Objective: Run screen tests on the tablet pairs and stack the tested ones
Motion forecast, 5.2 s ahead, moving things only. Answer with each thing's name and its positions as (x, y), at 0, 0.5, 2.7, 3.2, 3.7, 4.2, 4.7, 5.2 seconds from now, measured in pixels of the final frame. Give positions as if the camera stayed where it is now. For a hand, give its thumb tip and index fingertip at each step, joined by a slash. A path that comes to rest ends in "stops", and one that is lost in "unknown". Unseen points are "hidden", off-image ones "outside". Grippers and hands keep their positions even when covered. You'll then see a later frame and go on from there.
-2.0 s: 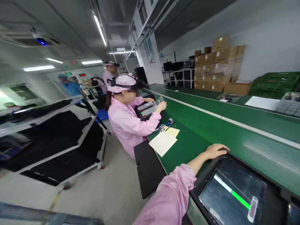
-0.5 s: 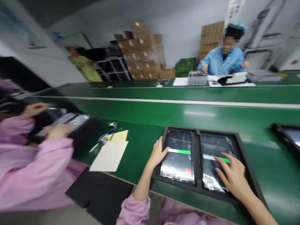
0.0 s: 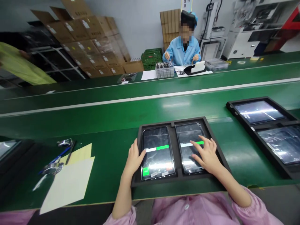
left hand: (143, 149)/(136, 139) (142, 167)/(135, 150) (164, 129)/(166, 129) (122, 126)/(119, 124) (130, 126)/(136, 125) (142, 124)/(144, 123) (143, 126)/(144, 128) (143, 127)/(144, 128)
right hand: (193, 152)/(191, 143) (193, 170)/(189, 164) unknown

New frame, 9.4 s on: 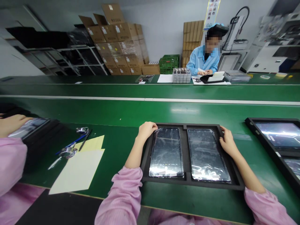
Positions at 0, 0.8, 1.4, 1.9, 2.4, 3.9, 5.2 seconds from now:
left hand: (155, 128)/(157, 129) (158, 131)/(157, 131) (160, 132)/(159, 129) (157, 130)/(157, 131) stops

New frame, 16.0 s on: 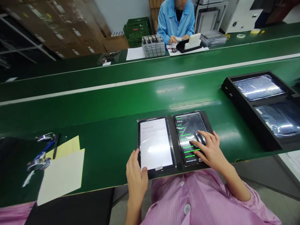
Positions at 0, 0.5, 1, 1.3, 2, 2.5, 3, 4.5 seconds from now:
left hand: (143, 166)/(137, 149) (150, 171)/(144, 148) (141, 161)/(137, 150) (141, 143)/(139, 133) (127, 168)/(118, 148) (144, 169)/(137, 150) (146, 157)/(142, 142) (158, 126)/(158, 126)
right hand: (194, 148)/(191, 142) (199, 146)/(195, 139) (195, 149)/(192, 142) (196, 146)/(193, 139) (197, 148)/(193, 142) (201, 144)/(197, 134) (192, 143)/(189, 136) (203, 109)/(194, 116)

